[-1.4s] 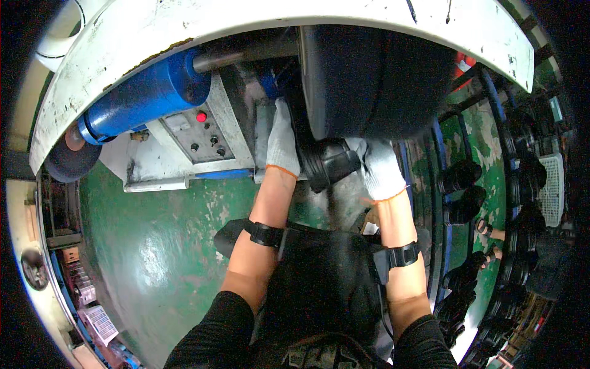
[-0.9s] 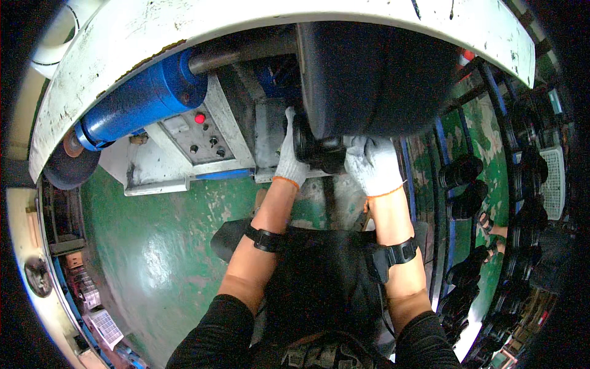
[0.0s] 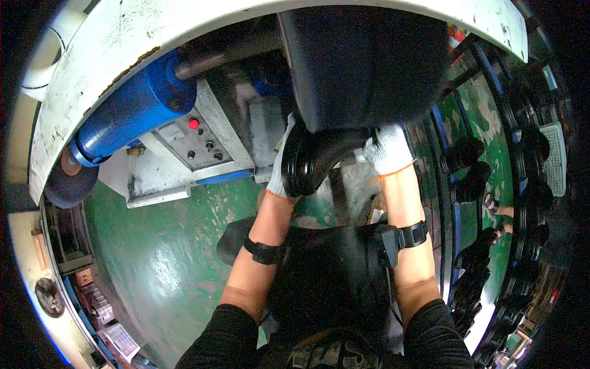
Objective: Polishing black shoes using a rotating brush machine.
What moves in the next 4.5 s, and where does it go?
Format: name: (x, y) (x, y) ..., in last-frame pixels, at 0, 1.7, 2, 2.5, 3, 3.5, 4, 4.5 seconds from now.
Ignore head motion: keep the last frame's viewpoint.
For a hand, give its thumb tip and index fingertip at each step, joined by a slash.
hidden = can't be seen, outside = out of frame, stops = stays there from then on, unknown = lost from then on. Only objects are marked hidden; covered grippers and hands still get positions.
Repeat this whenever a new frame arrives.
black leather shoe: (323, 155) (339, 165) (364, 167) (360, 168) (351, 153) (339, 146) (339, 172) (347, 152)
left hand: (314, 122)/(342, 115) (296, 113)/(323, 101) (320, 128)/(355, 117) (317, 120)/(350, 111) (314, 114)/(329, 104) (304, 120)/(319, 111) (313, 121)/(323, 114) (359, 150)/(357, 131)
right hand: (373, 135)/(373, 121) (356, 139)/(359, 126) (399, 154)/(382, 134) (395, 134)/(381, 119) (388, 134)/(378, 123) (376, 123)/(372, 123) (369, 120)/(363, 111) (402, 117)/(392, 103)

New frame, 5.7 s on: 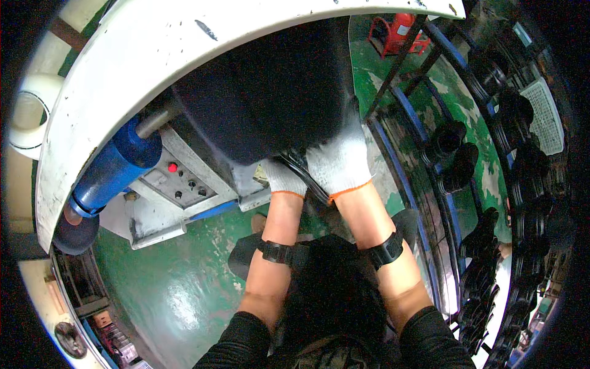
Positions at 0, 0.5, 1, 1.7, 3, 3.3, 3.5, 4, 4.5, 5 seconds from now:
black leather shoe: (300, 166) (305, 186) (415, 224) (465, 215) (467, 209) stops
black leather shoe: (479, 234) (479, 234) (479, 234) (479, 234) (331, 243) (314, 210) (309, 195) (302, 179) (292, 173) (283, 176)
left hand: (265, 140)/(281, 122) (274, 155)/(302, 136) (353, 202)/(383, 195) (364, 233)/(367, 226) (287, 219)/(323, 198) (260, 186)/(297, 164) (257, 164)/(292, 148) (243, 134)/(268, 121) (244, 138)/(262, 126) (232, 150)/(250, 137)
right hand: (327, 143)/(326, 124) (338, 168)/(306, 149) (405, 232)/(402, 228) (460, 201)/(458, 200) (348, 270)/(345, 266) (350, 199)/(326, 190) (337, 171)/(316, 168) (323, 144)/(309, 140) (310, 149)/(307, 145) (310, 159)/(310, 146)

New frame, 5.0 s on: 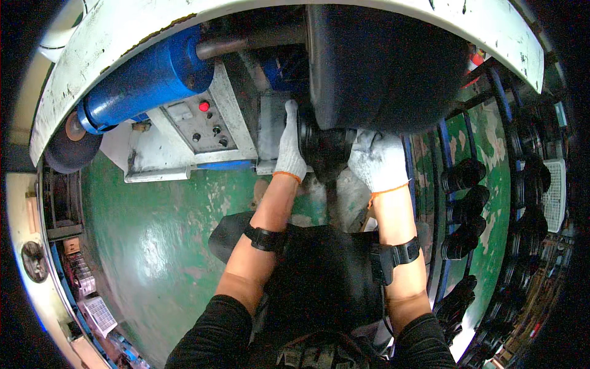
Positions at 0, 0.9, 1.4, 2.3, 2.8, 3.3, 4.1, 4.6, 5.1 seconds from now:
black leather shoe: (324, 148) (344, 161) (354, 149) (317, 124) (314, 134) (365, 175) (356, 163) (351, 148) (354, 163)
left hand: (288, 104)/(305, 100) (327, 112)/(362, 121) (350, 129)/(358, 112) (274, 100)/(298, 81) (275, 99)/(297, 81) (333, 120)/(364, 119) (332, 107)/(336, 101) (325, 116)/(335, 110) (329, 119)/(346, 113)
right hand: (358, 141)/(362, 130) (380, 129)/(384, 109) (402, 139)/(399, 133) (352, 131)/(354, 121) (337, 147)/(340, 151) (396, 162)/(377, 148) (398, 137)/(389, 122) (396, 130)/(390, 116) (399, 137)/(392, 143)

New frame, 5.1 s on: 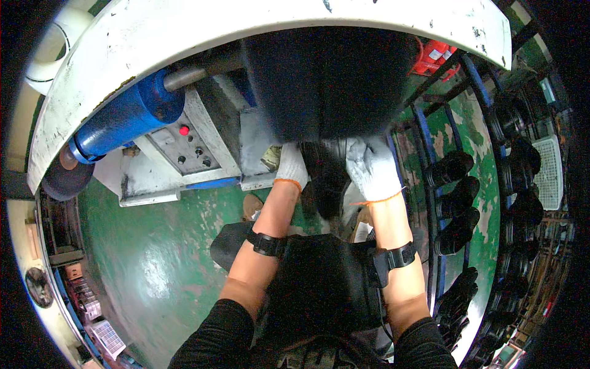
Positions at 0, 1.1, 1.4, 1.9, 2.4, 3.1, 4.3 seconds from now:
black leather shoe: (327, 171) (322, 157) (316, 154) (320, 159) (334, 167) (337, 173) (451, 252)
left hand: (294, 131)/(311, 123) (300, 134)/(314, 120) (309, 133)/(312, 113) (283, 128)/(298, 112) (299, 128)/(314, 116) (305, 141)/(360, 139) (384, 252)/(387, 244)
right hand: (363, 139)/(357, 146) (367, 132)/(356, 126) (353, 145)/(352, 142) (377, 149)/(355, 154) (373, 128)/(387, 133) (327, 183)/(333, 164) (449, 249)/(445, 244)

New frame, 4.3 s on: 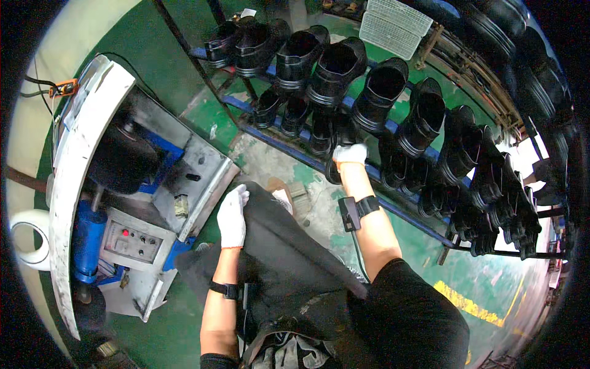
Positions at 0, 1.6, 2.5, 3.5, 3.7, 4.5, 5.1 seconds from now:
black leather shoe: (341, 143) (354, 147) stops
black leather shoe: (392, 163) (233, 205) (197, 191) (181, 187) (181, 185) (212, 198) (195, 183)
left hand: (240, 192)/(248, 186) (186, 195)/(206, 176) (149, 186)/(164, 167) (143, 185)/(151, 174) (148, 186)/(155, 175) (158, 188)/(170, 185) (167, 179)/(168, 166)
right hand: (344, 142)/(339, 143) (239, 254)/(247, 243) (179, 159)/(171, 165) (170, 170)/(173, 168) (174, 168)/(177, 164) (191, 162)/(185, 161) (179, 154)/(177, 144)

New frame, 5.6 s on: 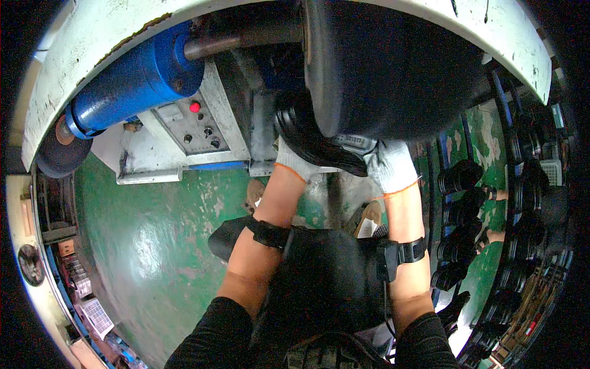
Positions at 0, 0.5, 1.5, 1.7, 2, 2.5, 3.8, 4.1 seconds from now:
black leather shoe: (318, 140) (280, 123) (370, 191) (372, 187) (359, 173) (356, 157) (352, 159) (358, 155)
left hand: (331, 131)/(317, 105) (245, 100)/(264, 81) (332, 125)/(365, 121) (334, 119)/(367, 118) (330, 114)/(355, 110) (318, 115)/(339, 108) (363, 162)/(362, 146) (327, 119)/(357, 110)
right hand: (372, 140)/(367, 122) (329, 128)/(333, 115) (407, 175)/(392, 155) (405, 169)/(395, 146) (402, 141)/(392, 125) (392, 135)/(381, 132) (413, 122)/(403, 110) (394, 146)/(390, 136)

